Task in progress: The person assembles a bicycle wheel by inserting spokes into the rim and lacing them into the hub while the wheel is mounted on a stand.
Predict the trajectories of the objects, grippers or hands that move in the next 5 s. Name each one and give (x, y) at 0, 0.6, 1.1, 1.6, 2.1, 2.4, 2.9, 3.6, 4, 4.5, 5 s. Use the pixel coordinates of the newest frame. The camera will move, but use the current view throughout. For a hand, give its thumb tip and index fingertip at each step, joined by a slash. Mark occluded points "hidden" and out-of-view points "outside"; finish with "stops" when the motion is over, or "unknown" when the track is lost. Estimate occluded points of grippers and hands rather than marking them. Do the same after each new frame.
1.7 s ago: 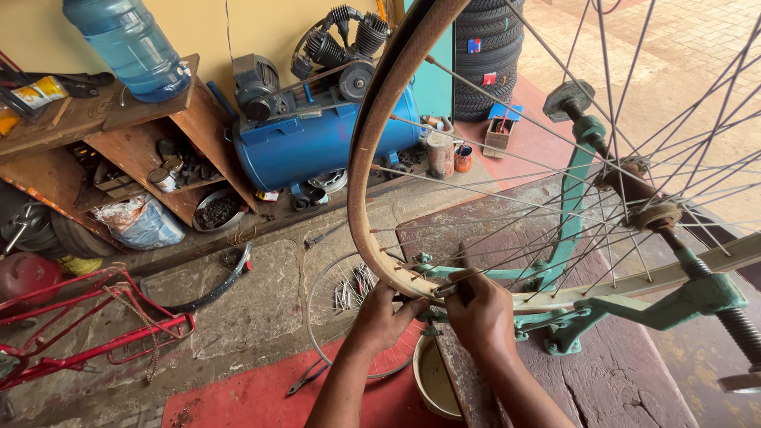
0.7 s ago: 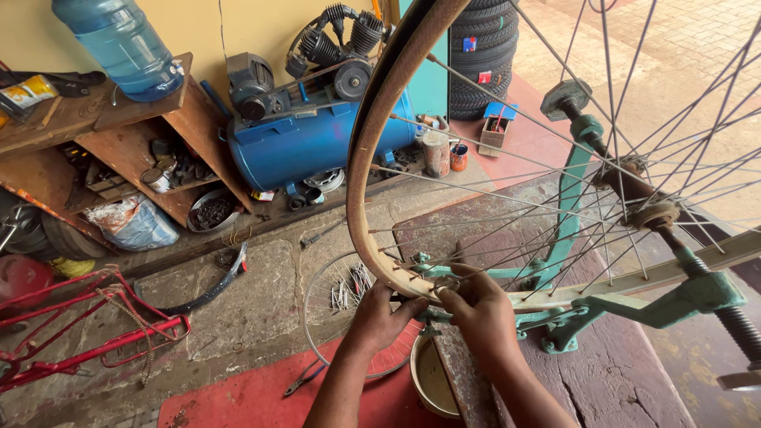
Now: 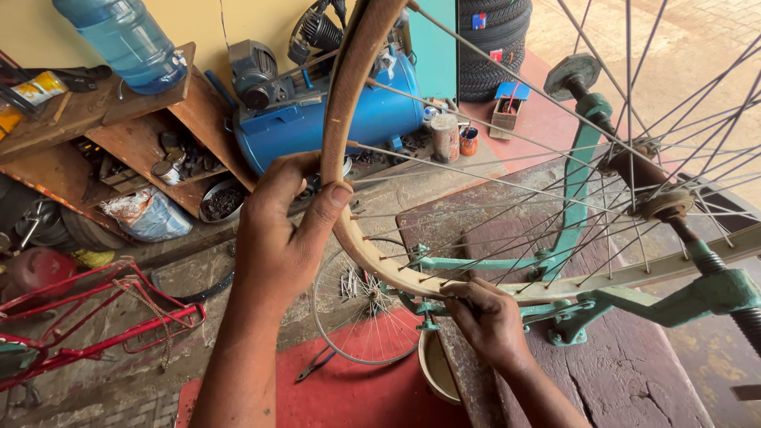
left hand: (346, 189)/(336, 168) (394, 290)/(378, 258) (398, 284)/(383, 256) (378, 261)/(362, 229) (406, 294)/(392, 270) (407, 292)/(390, 260) (407, 291)/(391, 262) (405, 291)/(392, 262) (405, 290)/(394, 267) (398, 285)/(383, 258) (396, 281)/(387, 263)

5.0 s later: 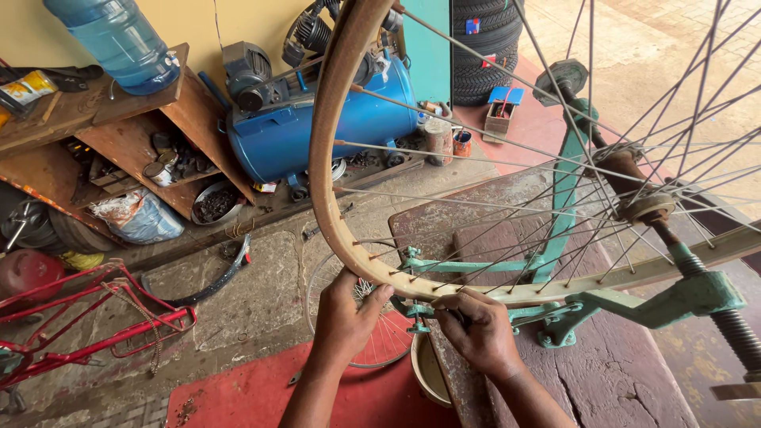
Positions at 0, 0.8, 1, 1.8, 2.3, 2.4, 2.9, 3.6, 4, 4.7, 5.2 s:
small round metal spoke key: (458, 317) (434, 288) (454, 299) (444, 280) (462, 281) (464, 287) (430, 274) (429, 274) (431, 272) (418, 275) (424, 273)
left hand: (388, 286)/(379, 268) (412, 299)/(407, 281) stops
right hand: (442, 314)/(439, 303) (435, 293)/(444, 268) (448, 306)/(453, 286) (441, 296)/(448, 264) (452, 287)/(465, 270) (460, 291)/(473, 276) (434, 276)/(440, 261) (428, 277)/(431, 264) (426, 279)/(431, 260) (416, 268)/(439, 281) (421, 274)/(434, 282)

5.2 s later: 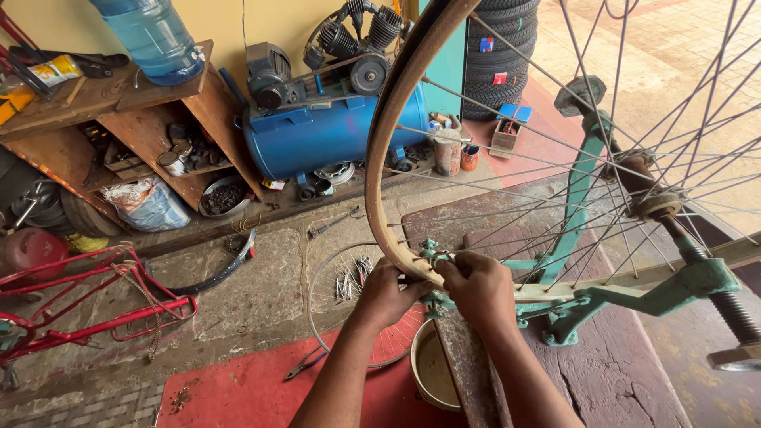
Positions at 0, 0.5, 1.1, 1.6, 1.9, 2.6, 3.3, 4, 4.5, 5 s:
small round metal spoke key: (444, 262) (444, 266) (442, 264) (443, 262) (437, 258) (465, 297) (461, 305) stops
left hand: (432, 288)/(424, 271) (432, 285)/(423, 270) (433, 286)/(424, 268) (430, 286)/(422, 268) (431, 287)/(424, 266) (426, 284)/(413, 254) (398, 268)/(389, 247) (420, 291)/(410, 265) stops
right hand: (441, 262)/(452, 271) (455, 268)/(452, 253) (441, 269)/(449, 255) (433, 265)/(450, 267) (433, 256)/(451, 270) (469, 296)/(461, 281) (458, 301)/(459, 292) stops

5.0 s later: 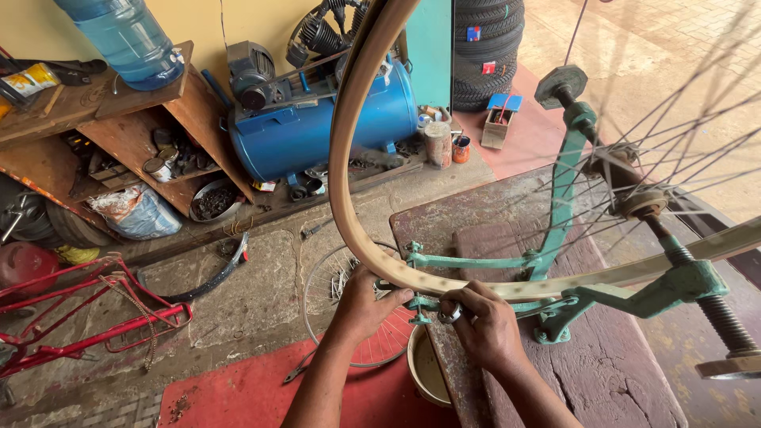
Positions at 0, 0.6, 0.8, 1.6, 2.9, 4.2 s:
rusty spoked bicycle wheel: (621, 176) (620, 175) (621, 176) (625, 177) (617, 161) (236, 250)
green truing stand with wooden base: (566, 283) (566, 283) (566, 283) (566, 283) (570, 277) (251, 373)
left hand: (411, 295)/(401, 271) (411, 294)/(399, 265) (411, 291)/(398, 261) (407, 286)/(395, 264) (477, 293)/(452, 260) (171, 426)/(169, 413)
right hand: (446, 308)/(446, 300) (446, 308)/(445, 300) (447, 308)/(446, 300) (448, 307)/(449, 300) (675, 252)/(672, 256) (299, 326)/(296, 320)

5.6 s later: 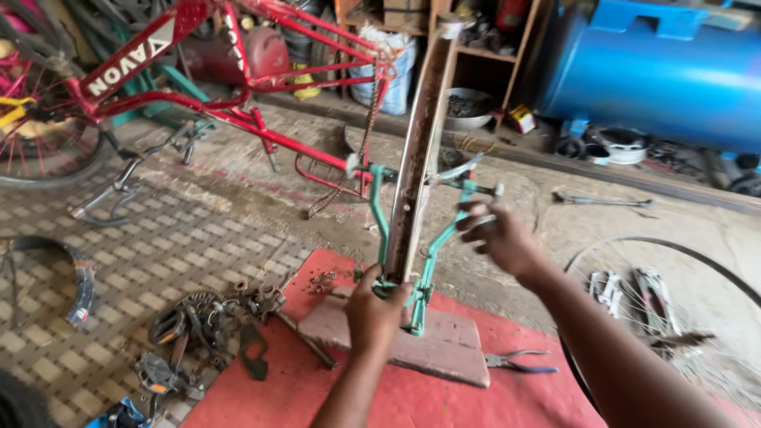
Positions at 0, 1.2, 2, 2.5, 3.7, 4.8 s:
rusty spoked bicycle wheel: (419, 160) (450, 175) (451, 181) (463, 187) (465, 197) (470, 196)
green truing stand with wooden base: (407, 291) (434, 320) (434, 308) (443, 310) (448, 320) (448, 320)
small round metal spoke key: (480, 221) (459, 217) (474, 252) (512, 264) (527, 331) (508, 320)
left hand: (411, 285)/(395, 270) (455, 339)/(440, 330) (459, 363)/(439, 333) (451, 397)/(440, 354) (423, 360)/(417, 336) (450, 336)/(456, 327)
right hand: (482, 222)/(466, 209) (471, 213)/(460, 214) (477, 243)/(461, 236) (502, 254)/(481, 246) (516, 327)/(515, 326) (514, 319)/(501, 310)

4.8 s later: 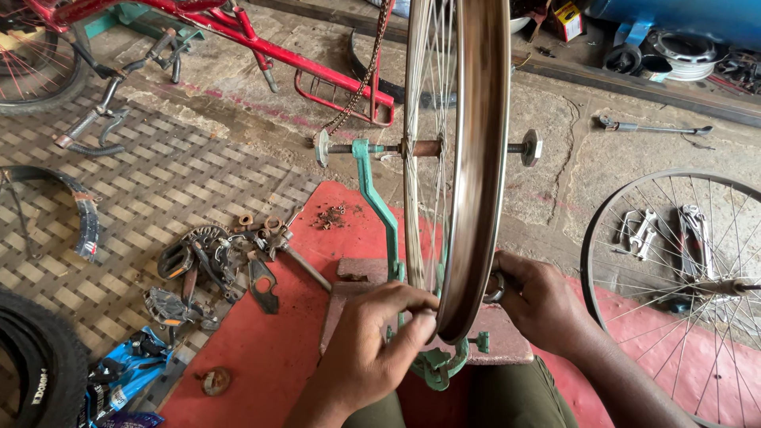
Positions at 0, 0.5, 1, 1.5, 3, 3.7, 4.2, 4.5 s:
rusty spoked bicycle wheel: (457, 150) (458, 151) (460, 149) (458, 151) (457, 152) (440, 157) (383, 150) (386, 151)
small round metal spoke key: (493, 289) (495, 288) (493, 268) (492, 266) (491, 265) (462, 318) (419, 326) (417, 325)
left hand: (425, 321)/(431, 309) (391, 315)/(388, 320) (397, 308)/(391, 310) (409, 308)/(408, 295) (455, 312)/(433, 305) (441, 368)/(428, 341) (427, 362)/(426, 347) (433, 355)/(429, 338)
right hand: (500, 288)/(486, 277) (494, 287)/(486, 280) (488, 266)/(476, 251) (488, 263)/(475, 248) (489, 264)/(482, 257) (467, 311)/(454, 299) (430, 323)/(419, 313) (425, 318)/(418, 311)

